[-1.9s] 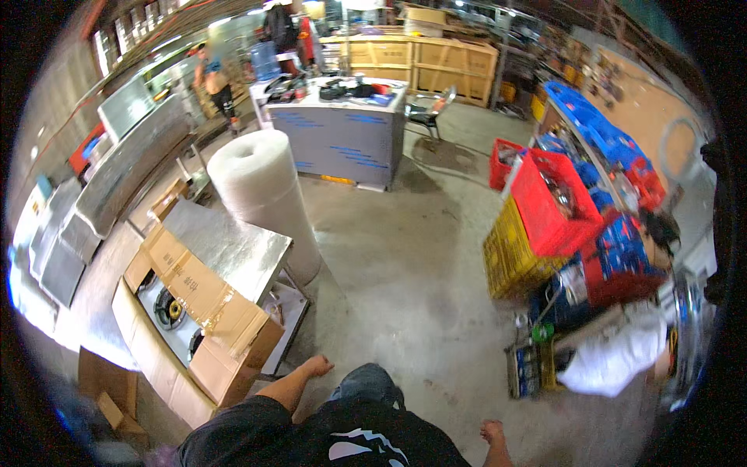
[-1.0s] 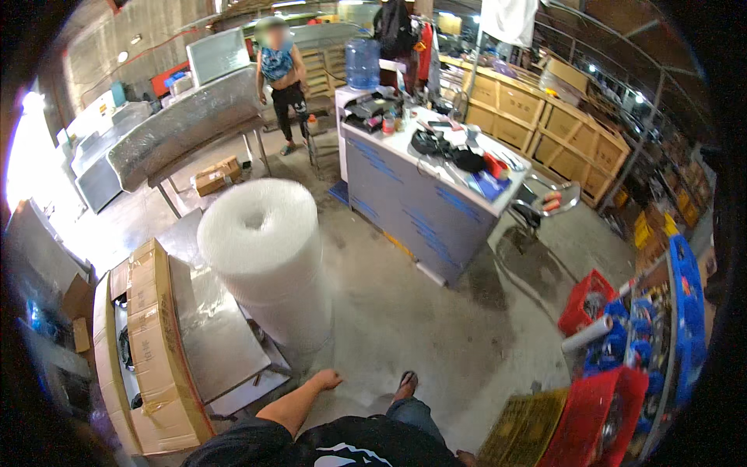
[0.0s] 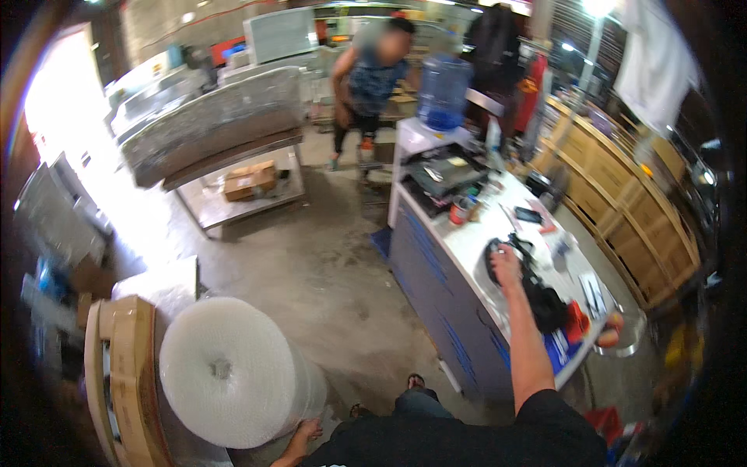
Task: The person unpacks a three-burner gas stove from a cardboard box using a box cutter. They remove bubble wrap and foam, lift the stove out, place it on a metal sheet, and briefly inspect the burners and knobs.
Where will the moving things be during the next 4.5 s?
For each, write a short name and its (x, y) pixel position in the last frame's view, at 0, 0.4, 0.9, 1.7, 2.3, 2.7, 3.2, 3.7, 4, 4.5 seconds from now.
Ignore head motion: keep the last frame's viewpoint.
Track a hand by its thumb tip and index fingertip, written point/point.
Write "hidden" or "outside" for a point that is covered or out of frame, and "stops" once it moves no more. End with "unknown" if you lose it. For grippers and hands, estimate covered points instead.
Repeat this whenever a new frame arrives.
green-handled box cutter: hidden hidden hidden hidden hidden (240, 322) (163, 456) outside hidden hidden
left hand: (319, 417)/(319, 424) (340, 428)/(343, 437) (347, 425)/(345, 433) (384, 466)/outside (355, 456)/(354, 456) outside outside outside outside unknown
right hand: (492, 256)/(496, 248) (482, 194)/(487, 185) (467, 203)/(474, 198) (463, 192)/(472, 191) (384, 195)/(373, 196) (256, 316)/(243, 308) (174, 466)/(162, 453) outside unknown

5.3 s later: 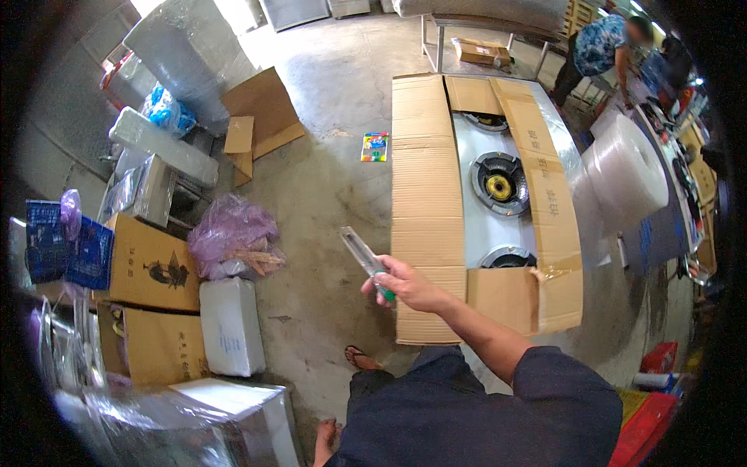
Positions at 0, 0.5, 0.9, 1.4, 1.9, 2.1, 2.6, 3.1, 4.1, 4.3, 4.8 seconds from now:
green-handled box cutter: (368, 264) (333, 224) (324, 130) (372, 70) (442, 59) (454, 70) (474, 97) (479, 104) (468, 94) (465, 99) (455, 88)
left hand: (336, 416)/(334, 414) (273, 341)/(275, 345) (260, 279)/(259, 286) (271, 182)/(269, 185) (320, 101)/(323, 102) (336, 91)/(335, 95) (399, 66)/(395, 69) (437, 54)/(434, 56) (494, 70)/(496, 75) (493, 76)/(497, 82) (498, 101)/(492, 104)
right hand: (375, 274)/(365, 266) (335, 230)/(335, 239) (324, 138)/(324, 137) (368, 72)/(368, 79) (438, 56)/(434, 60) (454, 66)/(449, 69) (471, 91)/(466, 93) (480, 99)/(477, 102) (468, 88)/(466, 90) (464, 93)/(465, 96) (458, 84)/(459, 89)

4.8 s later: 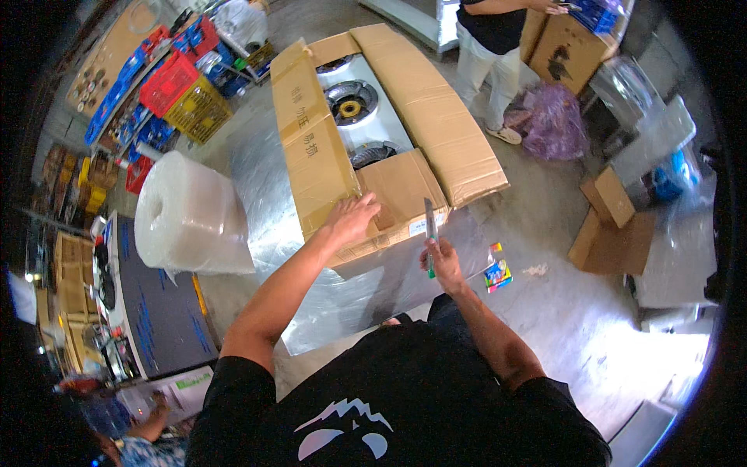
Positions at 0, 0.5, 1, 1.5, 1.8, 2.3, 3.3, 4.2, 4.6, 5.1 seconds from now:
green-handled box cutter: (431, 233) (380, 245) (364, 271) (448, 258) (466, 268) (483, 280) (439, 143) (456, 229) (442, 250) (466, 284)
long cardboard box: (373, 142) (373, 142) (372, 143) (355, 144) (365, 138) (353, 142) (356, 140) (366, 168) (369, 170) (349, 164)
left hand: (362, 219)/(371, 212) (365, 210)/(365, 207) (353, 204)/(352, 203) (242, 221)/(239, 216) (259, 204)/(248, 199) (236, 225)/(249, 224) (241, 235)/(244, 227) (264, 249)/(252, 246) (263, 251)/(248, 248) (367, 272)/(346, 243)
right hand: (429, 237)/(425, 248) (374, 250)/(376, 256) (361, 271)/(366, 274) (443, 263)/(441, 266) (460, 274)/(461, 280) (483, 285)/(476, 299) (432, 155)/(444, 154) (452, 237)/(458, 236) (437, 264)/(445, 256) (471, 294)/(471, 278)

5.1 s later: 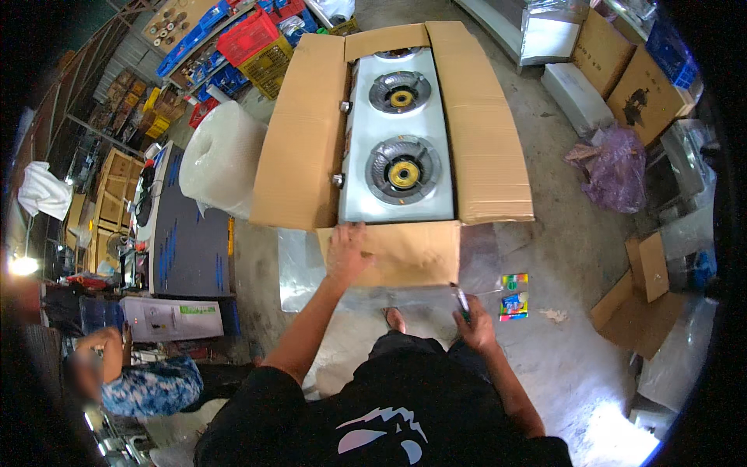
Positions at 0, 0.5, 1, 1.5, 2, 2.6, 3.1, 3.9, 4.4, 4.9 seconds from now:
green-handled box cutter: (461, 301) (602, 316) (581, 273) (614, 223) (581, 123) (532, 58) (478, 39) (434, 21) (378, 24) (317, 61)
long cardboard box: (394, 152) (378, 136) (371, 157) (371, 157) (371, 157) (383, 149) (389, 132) (400, 154) (391, 99) (393, 105)
left hand: (371, 257)/(359, 224) (367, 253)/(346, 222) (517, 157)/(497, 131) (545, 98)/(536, 94) (478, 60)/(470, 65) (419, 50)/(411, 61) (402, 32)/(401, 45) (419, 69)/(409, 77) (392, 33)/(400, 38) (415, 61)/(422, 62)
right hand: (462, 313)/(468, 297) (591, 324)/(592, 325) (584, 274)/(576, 282) (610, 226)/(612, 231) (579, 123)/(583, 128) (534, 63)/(538, 67) (483, 43)/(486, 44) (438, 23)/(441, 22) (382, 27)/(385, 25) (317, 64)/(321, 64)

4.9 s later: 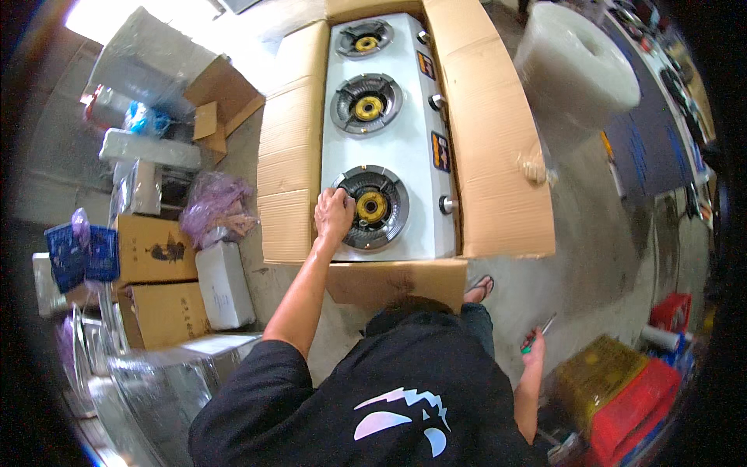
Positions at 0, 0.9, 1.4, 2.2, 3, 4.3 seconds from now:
green-handled box cutter: (539, 333) (592, 271) (643, 159) (602, 80) (601, 87) (612, 75)
small metal stove fitting: hidden (348, 236) (410, 169) (579, 92) (599, 89) (597, 67)
left hand: (352, 200)/(342, 199) (362, 225)/(360, 228) (427, 145)/(423, 153) (598, 80)/(593, 72) (616, 89)/(610, 73) (379, 295)/(369, 282)
right hand: (539, 326)/(533, 328) (585, 269)/(586, 271) (637, 157)/(641, 153) (609, 87)/(611, 75) (620, 87)/(618, 82) (432, 279)/(440, 255)

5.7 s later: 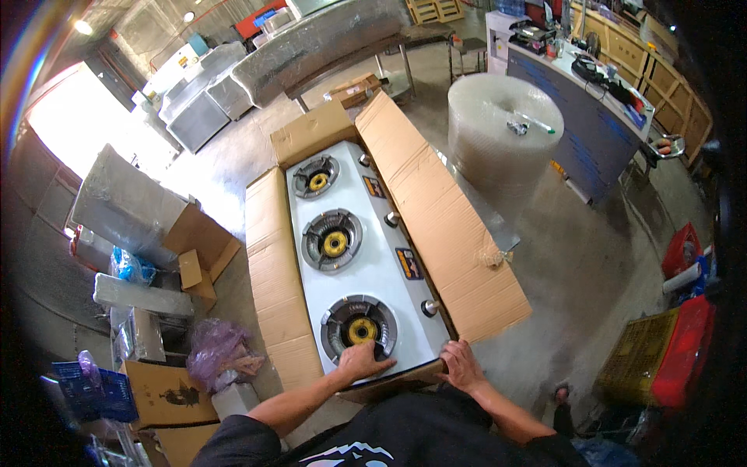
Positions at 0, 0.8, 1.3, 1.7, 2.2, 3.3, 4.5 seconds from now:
long cardboard box: (362, 245) (385, 230) (373, 236) stops
three-burner gas stove: (353, 248) (338, 243) (335, 253) (342, 261) (346, 260) (352, 258) (359, 280)
left hand: (395, 362)/(370, 353) (333, 338)/(312, 353) (329, 345)/(318, 359) (336, 344)/(332, 361) (334, 339)/(331, 351) (326, 228)/(324, 238) (358, 260)/(347, 282)
right hand: (439, 375)/(442, 355) (434, 257)/(429, 254) (392, 231)/(372, 243) (388, 229)/(372, 238) (392, 234)/(375, 245) (392, 232)/(376, 243) (418, 272)/(413, 278)

